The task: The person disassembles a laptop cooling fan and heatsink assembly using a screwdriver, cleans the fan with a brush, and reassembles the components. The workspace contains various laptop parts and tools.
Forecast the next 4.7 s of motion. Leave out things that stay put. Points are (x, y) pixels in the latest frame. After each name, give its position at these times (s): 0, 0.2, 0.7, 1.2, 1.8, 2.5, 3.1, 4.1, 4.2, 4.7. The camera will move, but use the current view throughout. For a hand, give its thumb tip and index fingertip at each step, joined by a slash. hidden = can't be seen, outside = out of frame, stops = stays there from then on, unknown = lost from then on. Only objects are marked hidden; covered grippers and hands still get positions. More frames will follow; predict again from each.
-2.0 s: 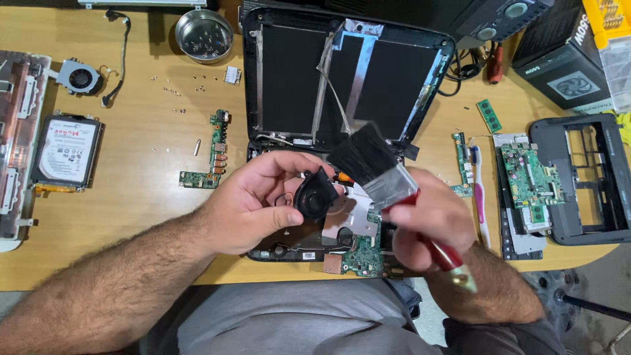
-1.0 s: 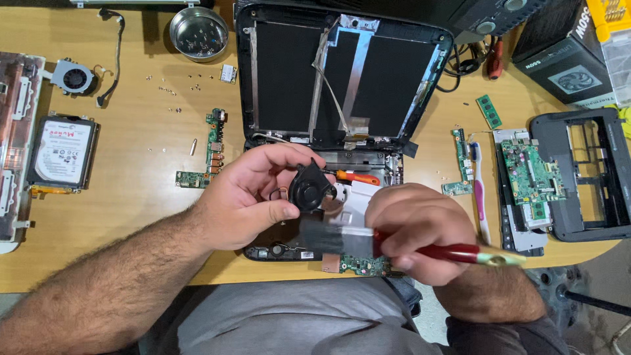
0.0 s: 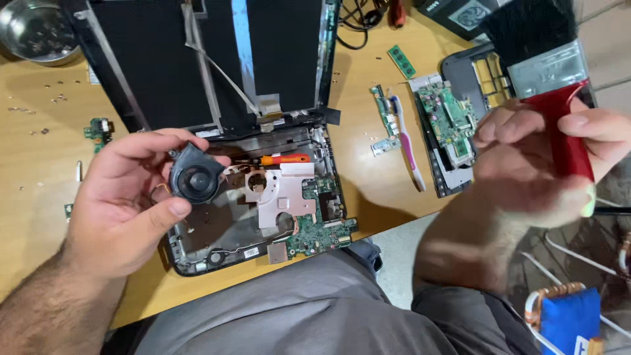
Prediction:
red-handled paintbrush: (554, 104) (500, 130) (478, 135) (450, 129) (420, 136) (411, 140) stops
black laptop cooling fan: (197, 177) (200, 176) (190, 167) (190, 163) (178, 160) (167, 147) (216, 171) (228, 191) (228, 192) (178, 167)
left hand: (185, 207)/(171, 147) (190, 206)/(172, 146) (184, 199)/(161, 137) (188, 192)/(160, 135) (178, 192)/(150, 133) (170, 181)/(133, 125) (212, 204)/(192, 159) (196, 211)/(198, 189) (204, 207)/(200, 192) (172, 196)/(156, 145)
right hand: (584, 197)/(570, 132) (541, 177)/(518, 154) (472, 183)/(476, 162) (462, 160)/(458, 146) (417, 182)/(422, 160) (270, 195)/(258, 150) (232, 188)/(228, 145) (235, 206)/(224, 166) (235, 207)/(222, 165) (273, 194)/(264, 165)

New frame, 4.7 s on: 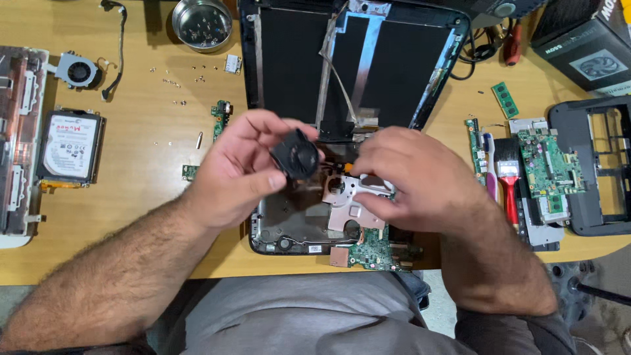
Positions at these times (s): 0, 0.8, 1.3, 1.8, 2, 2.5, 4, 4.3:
black laptop cooling fan: (297, 156) (290, 143) (296, 147) (300, 150) (303, 152) (319, 161) (324, 176) (324, 176)
left hand: (286, 179)/(285, 133) (282, 170)/(276, 116) (289, 178)/(281, 121) (294, 180)/(288, 123) (297, 181)/(292, 126) (313, 192)/(310, 137) (319, 209)/(321, 175) (318, 210)/(322, 185)
right hand: (356, 200)/(355, 172) (357, 234)/(354, 183) (353, 232)/(346, 190) (350, 223)/(348, 188) (341, 224)/(348, 189) (361, 217)/(363, 187) (341, 216)/(338, 184) (341, 217)/(335, 186)

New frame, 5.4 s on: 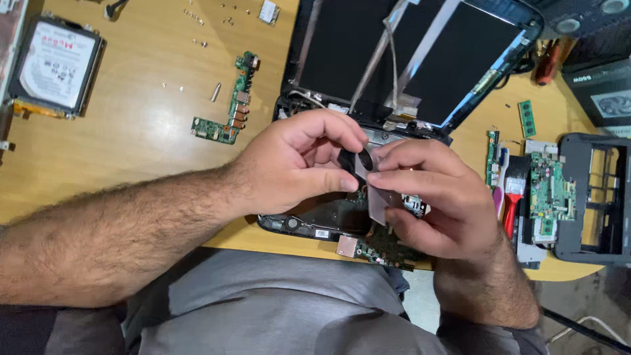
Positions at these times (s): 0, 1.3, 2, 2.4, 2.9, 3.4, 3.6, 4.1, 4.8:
black laptop cooling fan: (353, 162) (356, 167) (352, 171) (346, 154) (353, 139) (354, 142) (350, 144) (347, 153) (354, 161)
silver heatsink plate: (378, 194) (377, 189) (373, 197) (359, 182) (358, 175) (354, 177) (353, 179) (354, 188) (356, 192)
left hand: (354, 185)/(358, 150) (363, 186)/(351, 150) (359, 184)/(337, 161) (350, 174)/(324, 159) (345, 158)/(338, 161) (341, 172)/(334, 167) (343, 175)/(335, 169) (346, 186)/(347, 129) (352, 184)/(357, 145)
right hand: (390, 207)/(373, 178) (394, 209)/(376, 180) (382, 212)/(368, 180) (364, 211)/(362, 177) (360, 198)/(361, 168) (362, 194)/(363, 169) (358, 199)/(360, 172) (357, 210)/(361, 178) (352, 211)/(360, 184)

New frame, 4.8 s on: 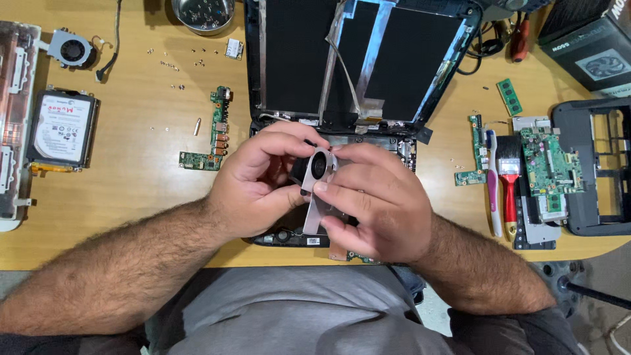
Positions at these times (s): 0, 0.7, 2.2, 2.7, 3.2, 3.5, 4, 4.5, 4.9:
black laptop cooling fan: (312, 168) (313, 164) (315, 165) (317, 166) (316, 162) (305, 150) (299, 144) (319, 172) (327, 183)
silver heatsink plate: (318, 195) (319, 194) (322, 199) (325, 201) (330, 193) (323, 188) (317, 183) (334, 210) (336, 220)
orange and red screwdriver: hidden hidden hidden hidden (366, 160) (366, 160) (372, 159) (446, 143) (373, 190)
left hand: (315, 189)/(309, 153) (316, 186)/(306, 151) (316, 183)/(324, 160) (315, 183)/(320, 170) (312, 181)/(311, 161) (296, 169)/(296, 150) (295, 164)/(286, 139) (315, 194)/(315, 170) (321, 203)/(324, 179)
right hand: (321, 214)/(319, 188) (323, 206)/(318, 186) (321, 217)/(321, 186) (322, 224)/(321, 187) (355, 221)/(355, 169) (393, 159)/(386, 143) (376, 167)/(381, 163) (460, 154)/(475, 149) (420, 223)/(453, 199)

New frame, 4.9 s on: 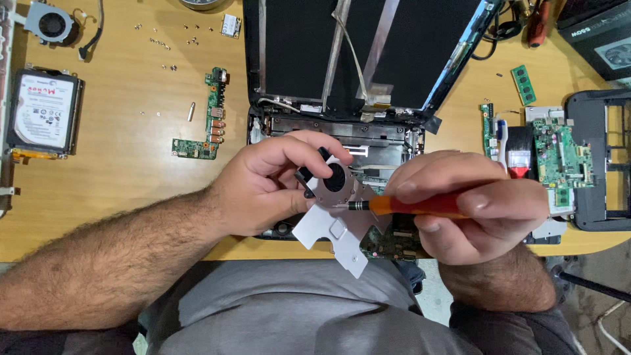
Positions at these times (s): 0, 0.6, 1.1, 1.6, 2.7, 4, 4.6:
black laptop cooling fan: (330, 177) (331, 179) (331, 180) (331, 180) (330, 182) (317, 175) (315, 189)
silver heatsink plate: (339, 217) (340, 218) (340, 220) (340, 220) (341, 219) (325, 214) (327, 213)
orange and red screwdriver: (399, 205) (388, 203) (386, 204) (387, 206) (398, 213) (374, 202) (373, 202)
left hand: (323, 198)/(327, 173) (324, 201)/(329, 174) (324, 203)/(329, 177) (326, 203)/(332, 176) (327, 205)/(337, 182) (321, 198)/(342, 143) (322, 209)/(342, 159)
right hand: (431, 224)/(472, 201) (414, 219)/(451, 207) (413, 223)/(440, 211) (411, 223)/(438, 213) (386, 243)/(416, 228) (369, 202)/(373, 187) (363, 206)/(379, 196)

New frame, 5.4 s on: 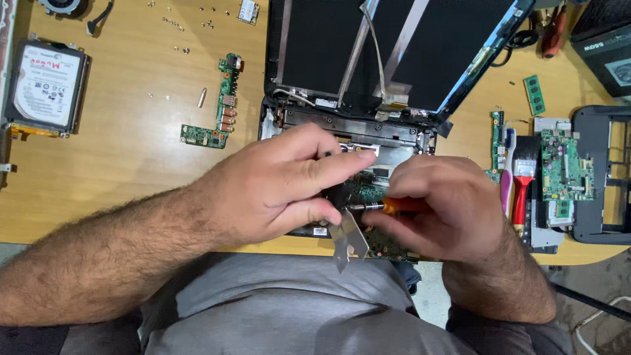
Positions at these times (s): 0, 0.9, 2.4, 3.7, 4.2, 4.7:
black laptop cooling fan: (335, 194) (336, 193) (347, 178) (342, 166) (247, 27) (248, 20)
silver heatsink plate: (348, 232) (350, 233) (347, 209) (342, 200) (291, 68) (279, 64)
orange and red screwdriver: (396, 205) (390, 201) (416, 188) (416, 177) (451, 160) (312, 182)
left hand: (340, 218)/(365, 156) (337, 220)/(364, 155) (323, 189)/(327, 179) (328, 182)/(348, 131) (240, 40)/(213, 42) (242, 33)/outside
right hand: (362, 224)/(388, 199) (367, 231)/(369, 195) (365, 196)/(404, 197) (366, 190)/(368, 159) (409, 152)/(426, 169) (318, 185)/(308, 177)

